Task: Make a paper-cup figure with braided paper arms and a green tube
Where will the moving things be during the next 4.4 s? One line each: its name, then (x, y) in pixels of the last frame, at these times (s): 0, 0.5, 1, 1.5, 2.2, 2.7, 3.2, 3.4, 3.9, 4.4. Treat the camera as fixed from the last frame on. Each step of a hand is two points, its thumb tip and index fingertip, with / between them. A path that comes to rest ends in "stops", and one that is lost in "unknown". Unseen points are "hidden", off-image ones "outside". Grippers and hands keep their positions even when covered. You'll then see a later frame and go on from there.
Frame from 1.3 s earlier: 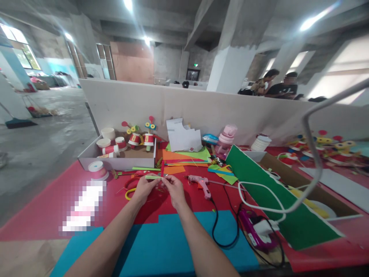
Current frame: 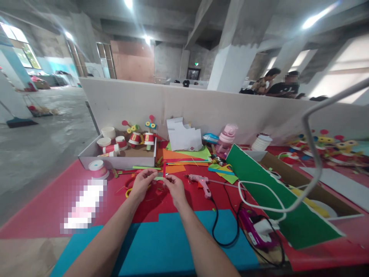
red and green braided paper strips: (163, 178) (153, 186) (154, 187) (161, 176) stops
left hand: (157, 173)/(156, 174) (155, 173)/(152, 176) (154, 172)/(152, 175) (160, 178)/(158, 176) (162, 179)/(160, 180) stops
right hand: (162, 178)/(163, 179) (155, 186)/(156, 186) (155, 187)/(156, 188) (161, 178)/(162, 179) stops

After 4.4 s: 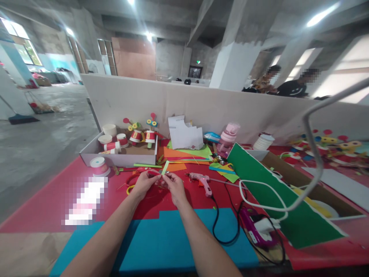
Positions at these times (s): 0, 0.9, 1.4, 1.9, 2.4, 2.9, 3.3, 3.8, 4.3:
right hand: (163, 175)/(163, 176) (164, 174)/(164, 176) (162, 177)/(163, 177) (162, 176)/(163, 175) (165, 175)/(165, 176) (172, 172)/(173, 173) (163, 177)/(164, 175) (162, 176)/(164, 176) (165, 174)/(166, 175)

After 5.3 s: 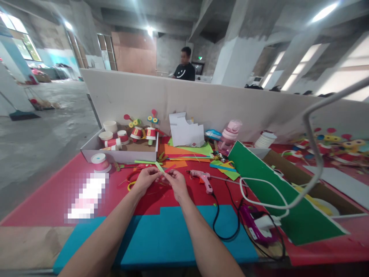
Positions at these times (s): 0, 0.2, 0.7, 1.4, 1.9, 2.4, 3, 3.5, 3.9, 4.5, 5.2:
right hand: (164, 172)/(166, 173) (163, 173)/(165, 175) (164, 173)/(164, 174) (166, 171)/(166, 172) (171, 169)/(172, 172) (164, 173)/(165, 173) (166, 171)/(167, 171) (163, 173)/(164, 172) stops

